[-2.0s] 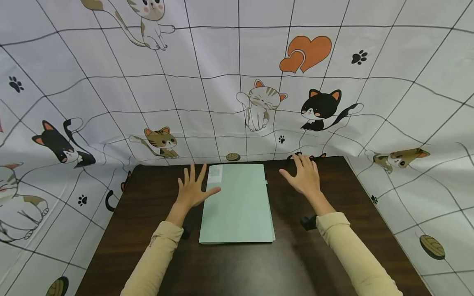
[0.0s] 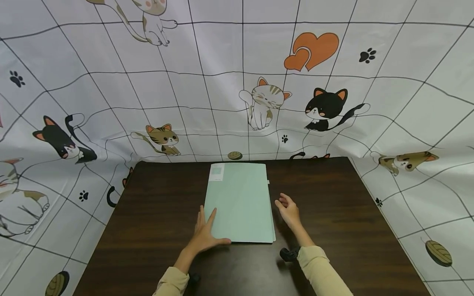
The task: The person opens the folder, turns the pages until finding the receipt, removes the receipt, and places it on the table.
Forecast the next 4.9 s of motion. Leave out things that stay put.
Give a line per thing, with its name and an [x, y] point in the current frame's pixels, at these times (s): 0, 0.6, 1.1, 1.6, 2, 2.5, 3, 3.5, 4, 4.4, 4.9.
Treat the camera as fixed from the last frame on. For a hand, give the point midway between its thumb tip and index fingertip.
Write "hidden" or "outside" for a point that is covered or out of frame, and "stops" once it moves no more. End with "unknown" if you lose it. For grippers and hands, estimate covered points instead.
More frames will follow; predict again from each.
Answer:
left hand: [221, 224] [222, 229] [220, 227] [220, 226] [219, 224] [220, 223] [223, 223] [228, 222] [236, 218] [242, 214] [246, 210]
right hand: [276, 197] [270, 202] [268, 206] [269, 206] [268, 206] stops

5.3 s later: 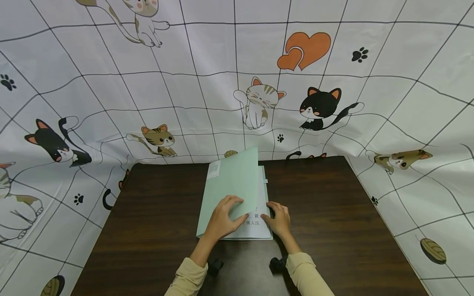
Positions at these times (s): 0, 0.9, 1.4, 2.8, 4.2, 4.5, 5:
mint green folder: [232, 193] [225, 191] [217, 192] [203, 198] [200, 200] stops
left hand: [243, 208] [235, 198] [217, 193] [154, 191] [166, 211] [185, 209] [195, 209]

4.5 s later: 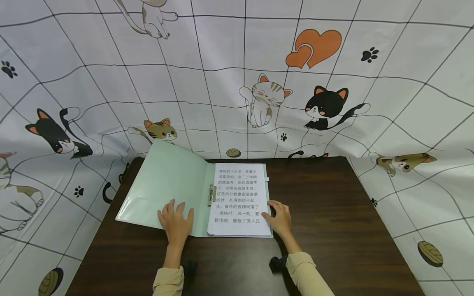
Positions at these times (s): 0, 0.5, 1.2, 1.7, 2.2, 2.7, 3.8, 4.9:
mint green folder: [201, 197] [201, 198] [203, 198] [204, 202] [205, 205] stops
left hand: [186, 206] [196, 206] [202, 212] unknown
right hand: [262, 206] [262, 206] [262, 206] [265, 208] [265, 191] [260, 178] [255, 180] [257, 175]

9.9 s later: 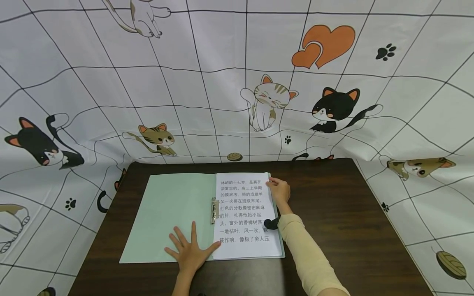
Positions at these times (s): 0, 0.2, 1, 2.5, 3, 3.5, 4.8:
right hand: [265, 179] [265, 179] [265, 181] [262, 183] [263, 182] [265, 185] [265, 201]

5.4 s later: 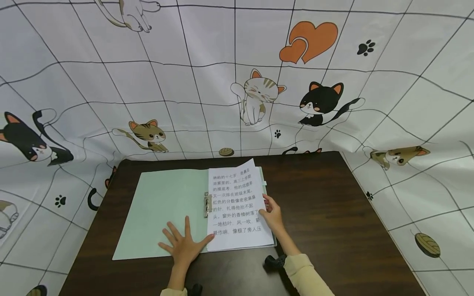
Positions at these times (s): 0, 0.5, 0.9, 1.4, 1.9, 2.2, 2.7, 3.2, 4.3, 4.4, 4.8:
white page with Chinese text: [237, 206] [237, 206] [235, 205] [231, 204] [226, 204] [224, 205] [222, 205] [220, 204] [218, 200] [218, 200] [213, 208]
right hand: [258, 202] [259, 208] [256, 209] [248, 205] [237, 208] [233, 209] [229, 211] [224, 215] [220, 221] stops

